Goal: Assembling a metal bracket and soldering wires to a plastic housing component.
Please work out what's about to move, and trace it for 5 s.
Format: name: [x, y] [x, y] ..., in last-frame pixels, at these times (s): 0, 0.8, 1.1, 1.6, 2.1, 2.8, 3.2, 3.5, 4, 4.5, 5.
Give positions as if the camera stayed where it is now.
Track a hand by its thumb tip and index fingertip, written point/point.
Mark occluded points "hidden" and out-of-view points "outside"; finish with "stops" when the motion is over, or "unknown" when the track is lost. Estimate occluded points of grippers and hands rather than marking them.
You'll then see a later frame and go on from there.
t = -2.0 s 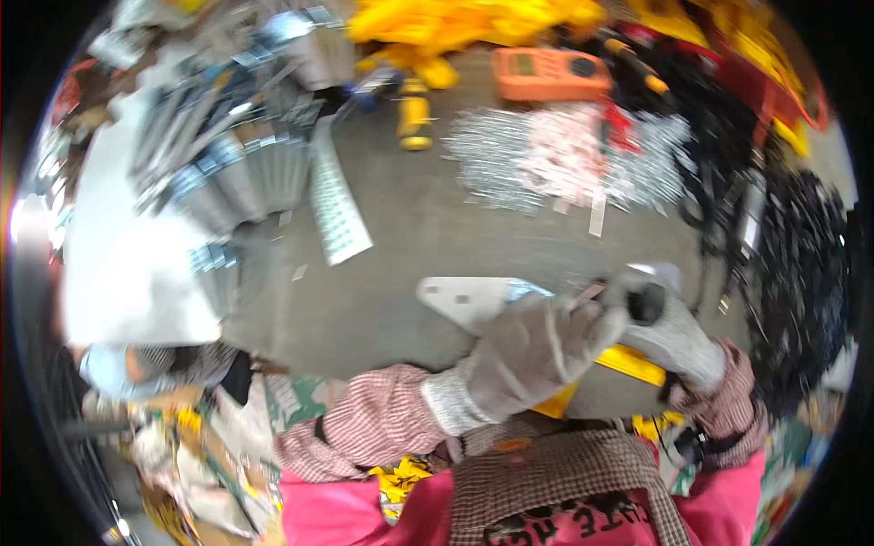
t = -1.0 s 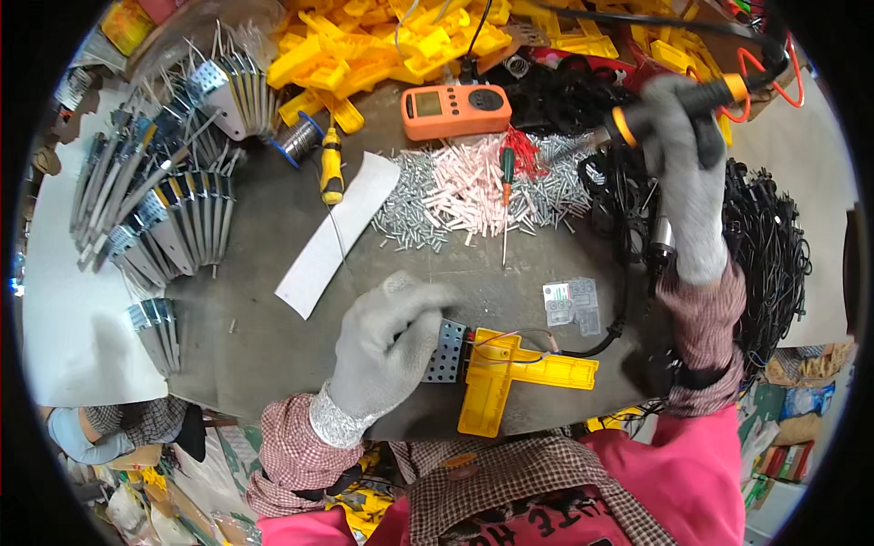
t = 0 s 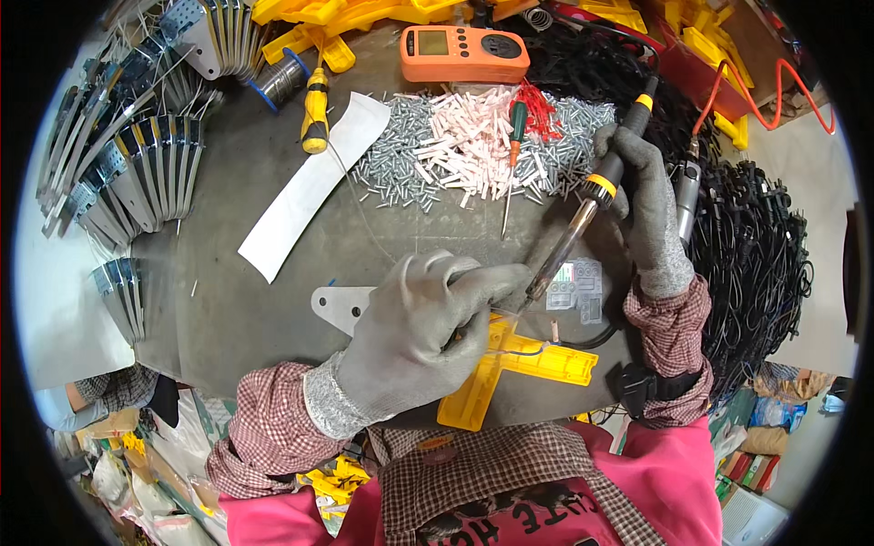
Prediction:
yellow housing half with metal heating plate: [494, 348] [494, 348] [494, 348] [494, 348] [494, 348] [491, 350] [502, 344] [510, 346] [453, 299] stops
black and yellow soldering iron: [610, 171] [608, 190] [611, 189] [722, 123] [554, 45] stops
green-handled screwdriver: [518, 126] [518, 126] [518, 126] [518, 126] [518, 126] [518, 126] [518, 126] [518, 126] [568, 128] [622, 135] [572, 304]
black power cord: [598, 339] [598, 339] [598, 339] [598, 339] [611, 305] [616, 315] [635, 292] [642, 287] [627, 291] [608, 296] hidden
strand of solder wire: [366, 218] [378, 239] [390, 225] [306, 198] [238, 178] stops
left hand: [464, 311]/[505, 279] [461, 340]/[517, 303] [472, 341]/[524, 305] [227, 295]/[236, 266] [580, 310]/[581, 289] [470, 338]/[488, 316] [474, 354]/[490, 342] [485, 343]/[499, 340] [437, 344]/[451, 320] [474, 356]/[471, 317] [486, 364]/[479, 319]
right hand: [621, 134]/[591, 150] [614, 140]/[593, 161] [619, 141]/[598, 161] [711, 125]/[702, 106] [606, 146]/[590, 107] [540, 335]/[528, 335] [530, 279]/[531, 268] [520, 281]/[523, 262] [500, 113]/[508, 94] [577, 165]/[588, 134] [509, 316]/[518, 293]

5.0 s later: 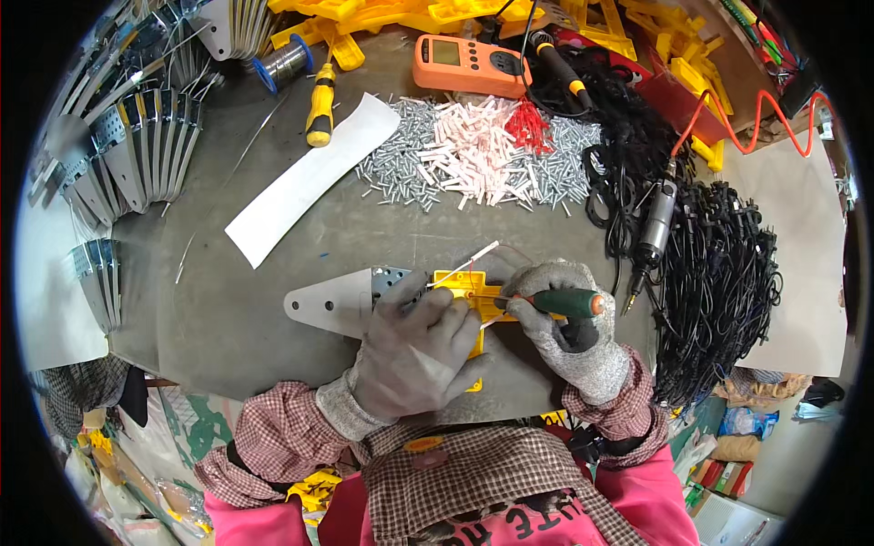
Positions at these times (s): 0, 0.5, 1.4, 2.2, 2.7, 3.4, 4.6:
yellow housing half with metal heating plate: [453, 293] [456, 386] [444, 296] [448, 297] [454, 298] [457, 303] [442, 309]
black and yellow soldering iron: [560, 68] [560, 68] [560, 68] [560, 68] [560, 68] [560, 68] [613, 335]
green-handled screwdriver: [563, 303] [572, 234] [576, 136] stops
black power cord: hidden hidden [567, 311] [583, 291] [580, 291] [577, 292] [579, 300]
left hand: [475, 362]/[470, 318] [635, 272]/[647, 191] [439, 341]/[451, 324] [458, 340]/[481, 309] [456, 328]/[473, 287] [450, 325]/[469, 282] [456, 364]/[470, 345]
right hand: [504, 313]/[513, 292] [527, 268]/[519, 240] [574, 322]/[560, 296] [497, 328]/[481, 301] [495, 327]/[483, 297] [490, 324]/[479, 279] [604, 356]/[624, 318]

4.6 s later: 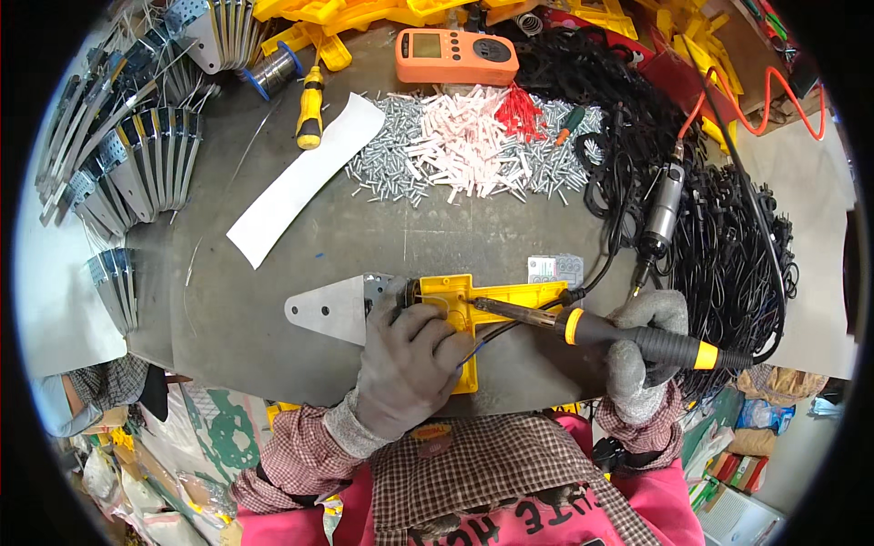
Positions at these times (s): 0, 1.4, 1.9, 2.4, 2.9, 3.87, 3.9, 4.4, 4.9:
yellow housing half with metal heating plate: [440, 303] [423, 296] [428, 295] [431, 295] [425, 297] [427, 305] [428, 306] [428, 300] [419, 295]
black and yellow soldering iron: [608, 333] [641, 97] [548, 51] stops
green-handled screwdriver: [571, 123] [571, 123] [571, 123] [609, 124] [572, 251] [633, 260] [636, 258] [632, 265] [591, 294]
left hand: [454, 358]/[465, 340] [435, 347]/[454, 320] [441, 340]/[455, 296] [446, 341]/[459, 281] [450, 339]/[460, 279] [446, 309]/[446, 252] [445, 306]/[445, 251] [445, 309]/[468, 246] [454, 322]/[474, 270]
right hand: [598, 356]/[622, 315] [623, 108]/[620, 78] [587, 118]/[565, 94] [622, 138]/[611, 110] [534, 259]/[542, 245] [574, 273]/[564, 273] [574, 271]/[563, 271] [577, 277]/[563, 270] [521, 323]/[525, 292]

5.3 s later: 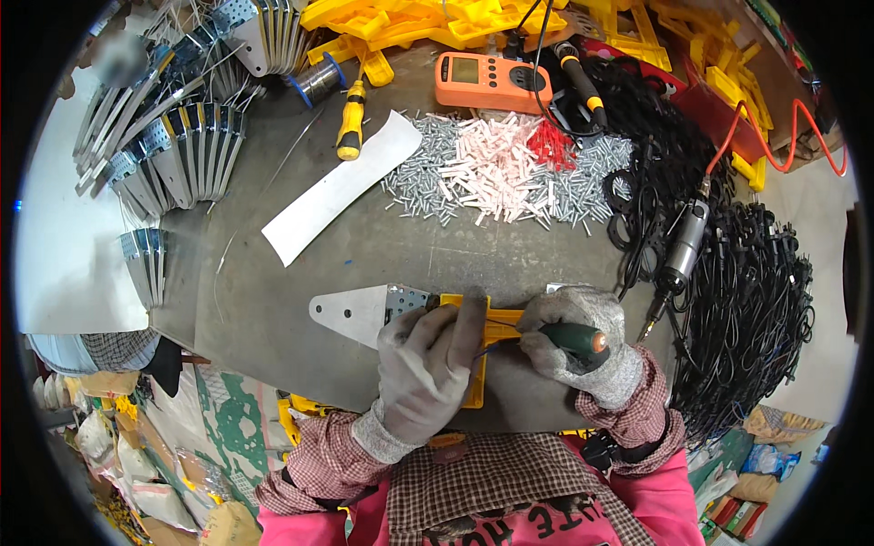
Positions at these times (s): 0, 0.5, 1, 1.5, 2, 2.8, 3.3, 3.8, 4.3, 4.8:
yellow housing half with metal heating plate: [448, 308] [464, 330] [464, 330] [451, 300] [451, 304] [452, 302] [461, 309] [470, 327] [476, 326] [454, 318]
green-handled screwdriver: [571, 339] [534, 355] [576, 250] [599, 171] stops
black power cord: [511, 328] [511, 328] [511, 328] [608, 320] [590, 323] [587, 321] [602, 330] stops
left hand: [470, 341]/[475, 295] [465, 359]/[461, 288] [597, 309]/[636, 210] [467, 392]/[474, 341] [475, 400]/[474, 348] [468, 396]/[470, 351] [476, 398]/[474, 351] [454, 370]/[474, 355] [440, 370]/[467, 354] [469, 388]/[472, 353]
right hand: [509, 355]/[515, 322] [493, 359]/[493, 327] [512, 300]/[511, 270] [510, 345]/[487, 320] [594, 317]/[575, 285] [585, 338]/[579, 319] [646, 60]/[634, 45] [648, 6]/outside outside [719, 63]/[728, 53]

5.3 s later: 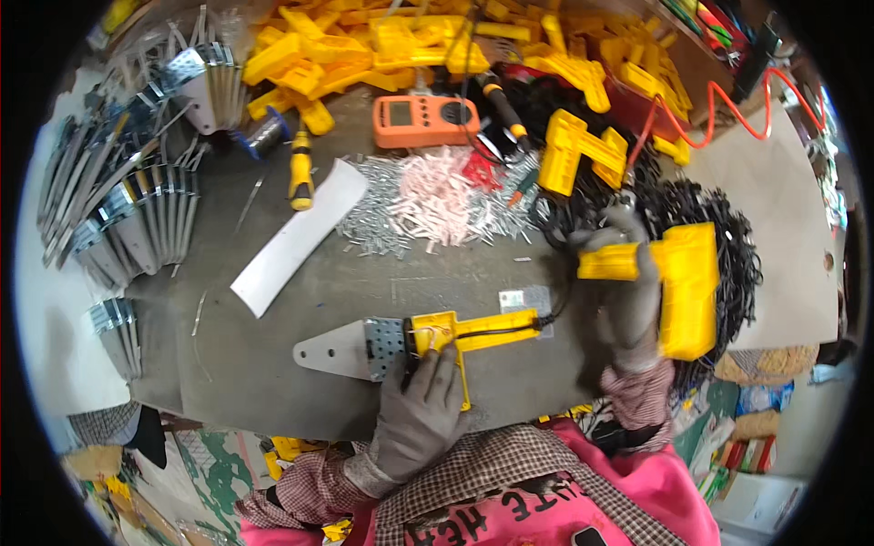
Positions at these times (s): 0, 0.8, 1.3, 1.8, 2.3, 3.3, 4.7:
yellow housing half with metal heating plate: [430, 334] [417, 338] [408, 343] [396, 338] [401, 334] [403, 343] [392, 346]
yellow housing cover: [669, 273] [457, 340] [444, 335] [441, 338] [437, 342] [449, 343] [438, 346]
left hand: [466, 414]/[448, 366] [448, 431]/[458, 393] [432, 359]/[407, 296] [355, 236]/[343, 226] [421, 413]/[427, 405] [352, 217]/[345, 208] [370, 251]/[362, 247]
right hand: [629, 236]/[615, 211] [476, 349]/[471, 311] [464, 294]/[467, 281] [373, 213]/[371, 205] [457, 357]/[457, 348] [396, 198]/[397, 183] [514, 343]/[519, 333]

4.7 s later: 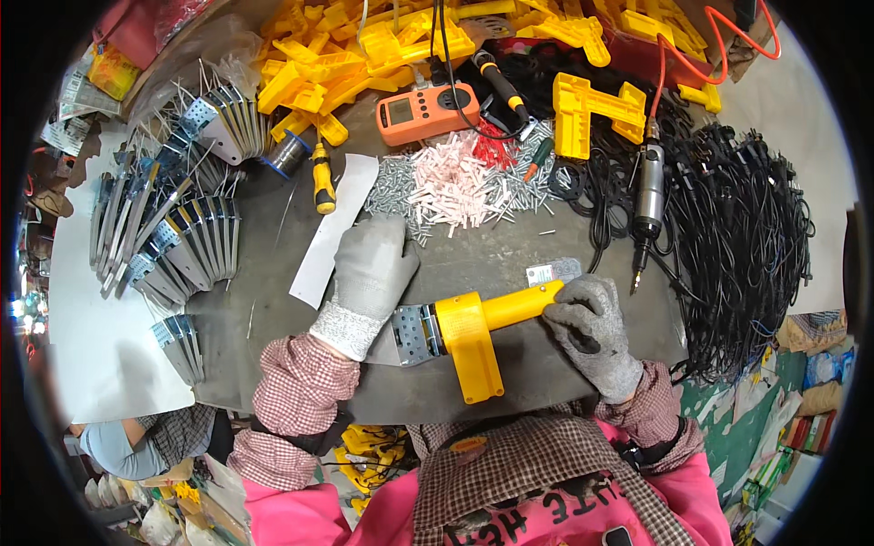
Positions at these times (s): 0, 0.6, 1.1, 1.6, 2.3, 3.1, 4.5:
yellow housing half with metal heating plate: [430, 330] [434, 345] [427, 321] [435, 320] [438, 324] [439, 318] [443, 313]
silver pneumatic screwdriver: [650, 188] [650, 188] [714, 191] [674, 294] [661, 278] [617, 284] [517, 479]
yellow housing cover: [475, 328] [472, 331] [519, 319] [499, 342] [499, 331] stops
left hand: [405, 243]/[397, 239] [436, 319]/[460, 300] [531, 319]/[535, 276] [549, 316]/[555, 280] [549, 320]/[553, 276] [549, 314]/[542, 286] [547, 305]/[532, 283]
right hand: [554, 321]/[554, 310] [602, 284]/[615, 250] [707, 197]/[702, 167] [674, 341]/[650, 289] [680, 320]/[654, 251] [638, 337]/[620, 257] [561, 521]/[530, 473]

